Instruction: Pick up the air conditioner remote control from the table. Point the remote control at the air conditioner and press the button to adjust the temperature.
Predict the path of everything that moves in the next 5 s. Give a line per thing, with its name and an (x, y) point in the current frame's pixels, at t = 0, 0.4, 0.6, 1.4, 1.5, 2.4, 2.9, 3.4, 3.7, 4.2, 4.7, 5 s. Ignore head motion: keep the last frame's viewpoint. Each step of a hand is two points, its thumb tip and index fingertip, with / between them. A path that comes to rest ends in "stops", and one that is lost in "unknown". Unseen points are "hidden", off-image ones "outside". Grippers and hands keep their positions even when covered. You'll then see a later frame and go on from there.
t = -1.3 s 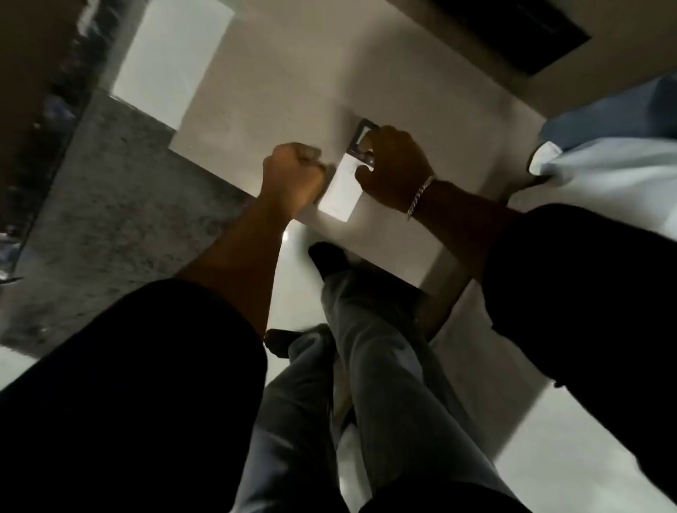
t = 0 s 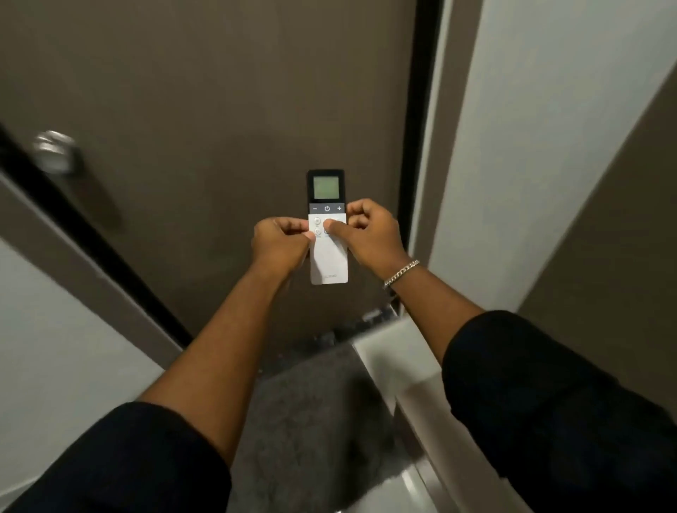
white air conditioner remote control: (328, 226) outside hidden hidden hidden hidden hidden hidden hidden hidden hidden hidden
left hand: (305, 227)/(305, 220) outside unknown
right hand: (321, 219)/(335, 212) outside unknown

